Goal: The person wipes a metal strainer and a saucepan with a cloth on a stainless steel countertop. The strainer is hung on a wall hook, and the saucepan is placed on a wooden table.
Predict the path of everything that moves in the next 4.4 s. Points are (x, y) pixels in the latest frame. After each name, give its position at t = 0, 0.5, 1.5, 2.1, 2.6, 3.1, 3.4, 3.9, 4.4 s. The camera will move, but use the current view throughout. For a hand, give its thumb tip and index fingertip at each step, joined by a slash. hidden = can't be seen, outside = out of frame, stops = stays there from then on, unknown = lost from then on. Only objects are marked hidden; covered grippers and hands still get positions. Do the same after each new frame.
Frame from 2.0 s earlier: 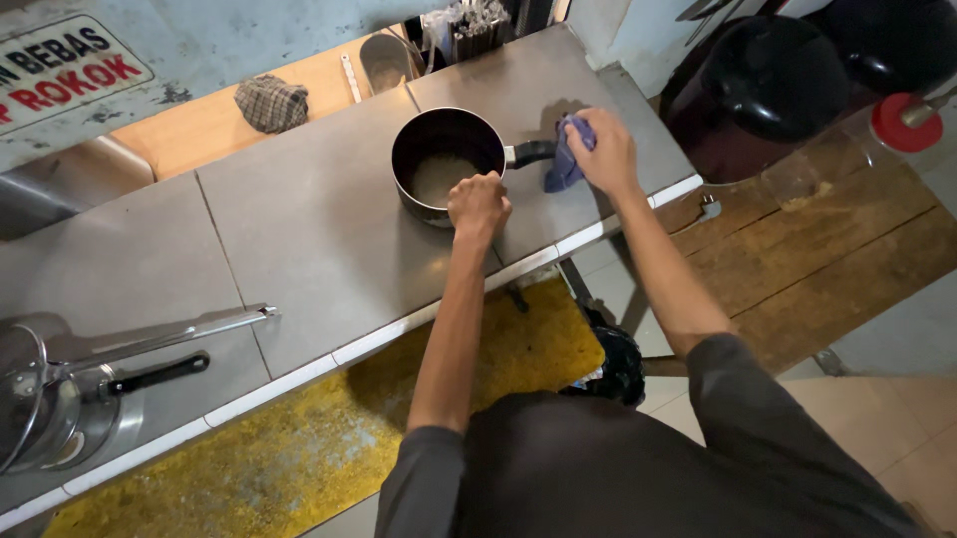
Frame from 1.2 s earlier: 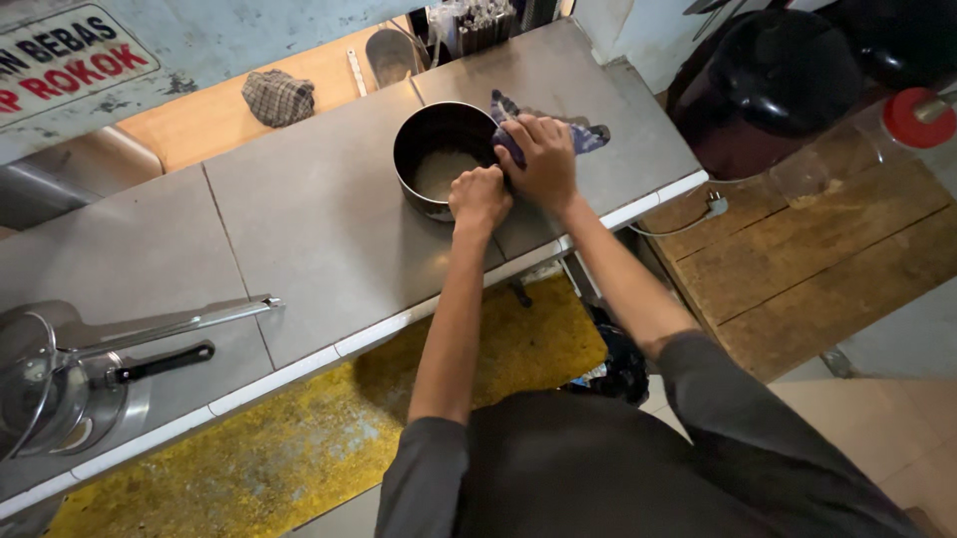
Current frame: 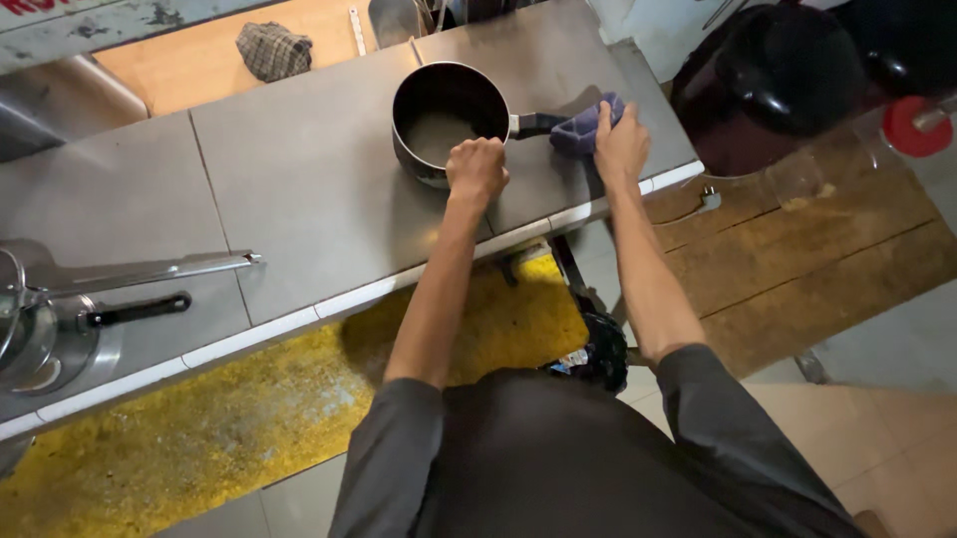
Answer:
black saucepan: (450, 123) (453, 121) (468, 116) (473, 105) (474, 96) (481, 98) (481, 101) stops
purple cloth: (586, 127) (620, 155) (519, 74) (451, 82) (438, 98) (444, 80) (443, 99) (451, 87) (446, 100)
left hand: (493, 165)/(493, 160) (491, 169)/(486, 164) (491, 173)/(434, 161) (473, 149)/(412, 120) (466, 141)/(411, 110) (468, 141)/(416, 108) (464, 137)/(415, 105) (479, 146)/(418, 102) (481, 142)/(421, 96)
right hand: (604, 103)/(620, 113) (635, 125)/(645, 129) (513, 83)/(543, 31) (436, 94)/(457, 61) (450, 122)/(430, 103) (438, 99)/(437, 64) (456, 121)/(435, 106) (452, 106)/(449, 74) (460, 125)/(441, 106)

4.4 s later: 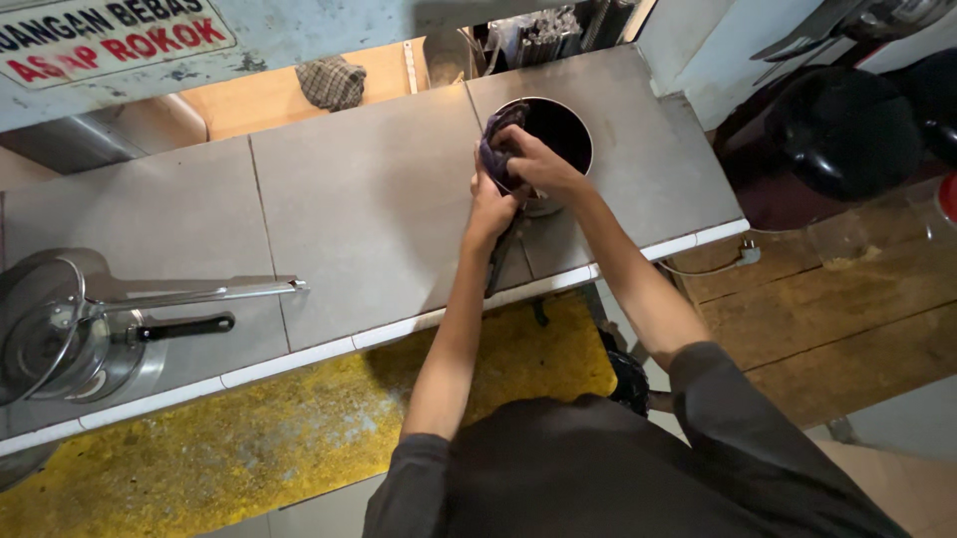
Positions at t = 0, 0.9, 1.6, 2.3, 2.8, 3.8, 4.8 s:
black saucepan: (538, 151) (537, 148) (538, 156) (532, 154) (533, 158) (548, 161) (566, 175)
purple cloth: (501, 143) (508, 121) (527, 100) (509, 104) (541, 86) (574, 170) (573, 189)
left hand: (531, 186)/(476, 137) (527, 189)/(477, 157) (525, 192)/(471, 158) (536, 197)/(478, 183) (538, 197)/(501, 213) (548, 217)/(484, 184) (547, 238)/(498, 187)
right hand: (512, 167)/(495, 148) (500, 137)/(502, 110) (512, 138)/(516, 97) (502, 146)/(498, 107) (516, 127)/(524, 86) (570, 156)/(569, 145) (576, 215)/(565, 188)

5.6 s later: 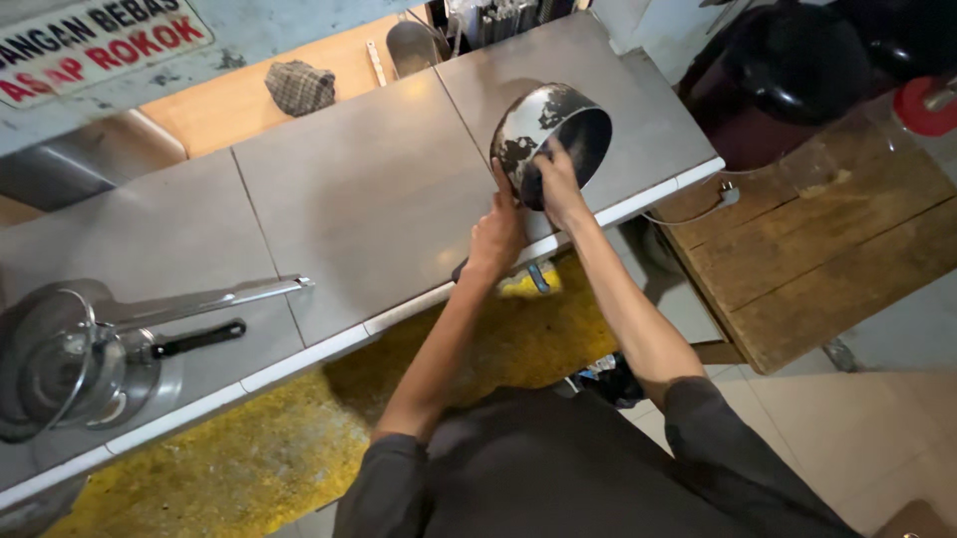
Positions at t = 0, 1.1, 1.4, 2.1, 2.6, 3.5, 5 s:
black saucepan: (550, 143) (533, 139) (532, 140) (525, 140) (537, 141) (563, 140) (578, 138)
purple cloth: (538, 169) (513, 163) (521, 147) (535, 156) (525, 175) (587, 133) (574, 178)
left hand: (520, 212)/(488, 163) (510, 210)/(469, 162) (513, 210)/(472, 165) (507, 202)/(463, 163) (512, 208)/(474, 156) (546, 201)/(515, 146) (552, 193)/(531, 131)
right hand: (533, 160)/(529, 136) (510, 170)/(507, 136) (512, 135)/(529, 101) (546, 184)/(529, 169) (530, 196)/(520, 168) (571, 132)/(591, 117) (569, 192)/(568, 165)

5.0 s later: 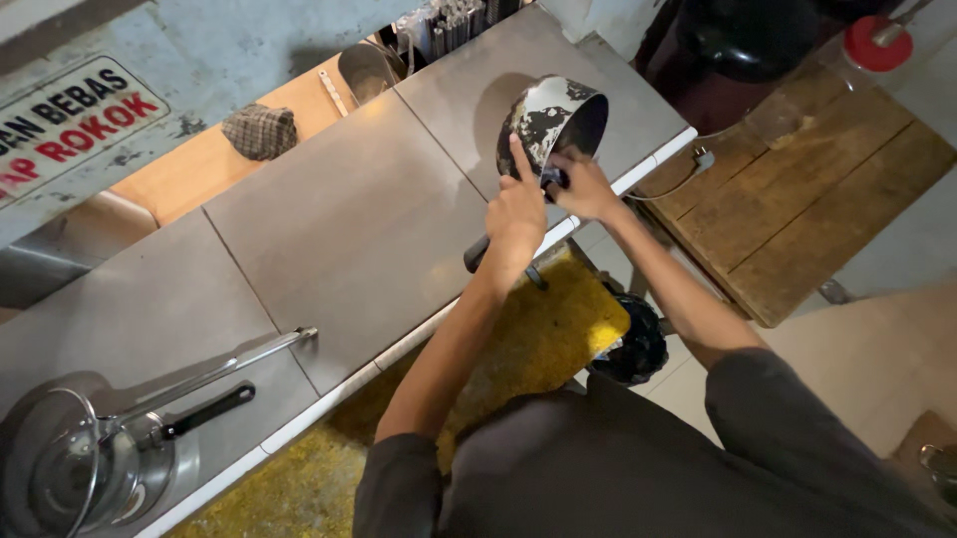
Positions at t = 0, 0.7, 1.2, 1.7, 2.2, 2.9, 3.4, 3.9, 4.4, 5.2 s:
black saucepan: (553, 134) (550, 126) (528, 119) (516, 114) (515, 114) (510, 129) stops
purple cloth: (555, 173) (553, 161) (534, 103) (503, 146) (498, 118) (489, 140) (496, 157) (491, 133) (498, 156) (492, 138)
left hand: (539, 194)/(506, 138) (543, 183)/(504, 132) (524, 172)/(474, 132) (509, 172)/(456, 140) (511, 169)/(460, 135) (499, 176)/(466, 174) (501, 176)/(442, 150) (513, 180)/(445, 148) stops
right hand: (553, 188)/(547, 162) (552, 175)/(542, 142) (537, 125)/(540, 88) (507, 166)/(493, 145) (495, 128)/(488, 94) (504, 157)/(488, 126) (519, 160)/(504, 145) (494, 146)/(492, 128) (497, 170)/(497, 168) (498, 125)/(503, 114)

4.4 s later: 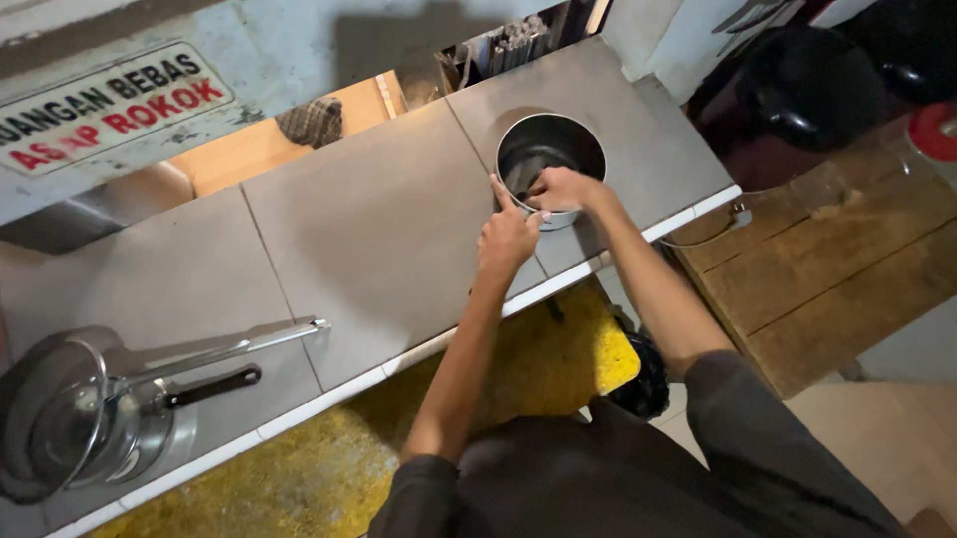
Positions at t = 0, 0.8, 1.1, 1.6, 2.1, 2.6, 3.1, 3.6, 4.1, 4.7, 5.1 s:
black saucepan: (550, 169) (551, 165) (550, 167) (552, 170) (554, 170) (553, 167) (546, 174) (555, 188) (550, 190) (565, 193) (570, 194)
purple cloth: (537, 190) (534, 170) (526, 165) (546, 195) (549, 178) (540, 169) (525, 194) (547, 227) (528, 225) (565, 235) (574, 216)
left hand: (546, 217)/(487, 176) (548, 214)/(487, 173) (547, 214)/(486, 174) (547, 214)/(487, 174) (550, 217)/(490, 177) (548, 215)/(488, 176) (545, 224)/(482, 186) (551, 251)/(489, 209) (549, 252)/(485, 217) (557, 254)/(498, 207) (559, 257)/(506, 206)
right hand: (533, 205)/(533, 201) (542, 159)/(549, 149) (513, 182)/(523, 169) (545, 209)/(534, 202) (555, 175)/(552, 159) (520, 176)/(518, 165) (525, 203)/(513, 194) (539, 226)/(529, 217) (531, 230)/(519, 221) (571, 240)/(555, 234) (567, 240)/(548, 229)

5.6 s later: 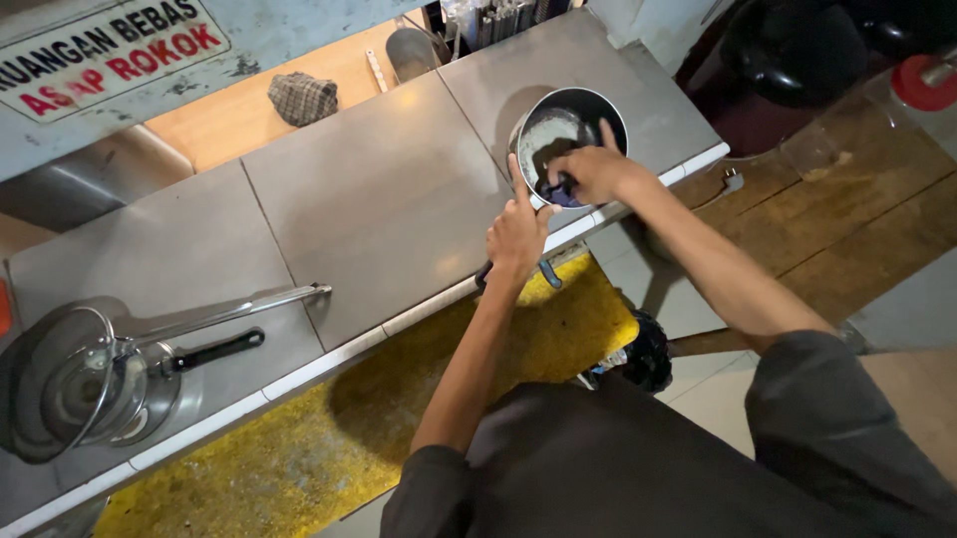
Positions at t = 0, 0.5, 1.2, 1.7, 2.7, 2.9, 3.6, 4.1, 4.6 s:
black saucepan: (568, 146) (571, 145) (584, 152) (561, 157) (547, 156) stops
purple cloth: (565, 187) (567, 176) (590, 180) (589, 142) (532, 146) (520, 164) (556, 175) (646, 128) (634, 149)
left hand: (558, 208)/(506, 156) (564, 206)/(513, 149) (566, 208)/(531, 139) (551, 201)/(499, 146) (536, 200)/(484, 153) (537, 202)/(485, 154) (535, 199)/(481, 152) (544, 192)/(487, 153) (551, 195)/(488, 164)
right hand: (580, 195)/(556, 182) (567, 195)/(550, 182) (593, 192)/(576, 192) (592, 164)/(577, 162) (527, 136)/(522, 126) (522, 162)/(513, 156) (564, 162)/(556, 163) (690, 135)/(701, 114) (663, 176)/(662, 147)

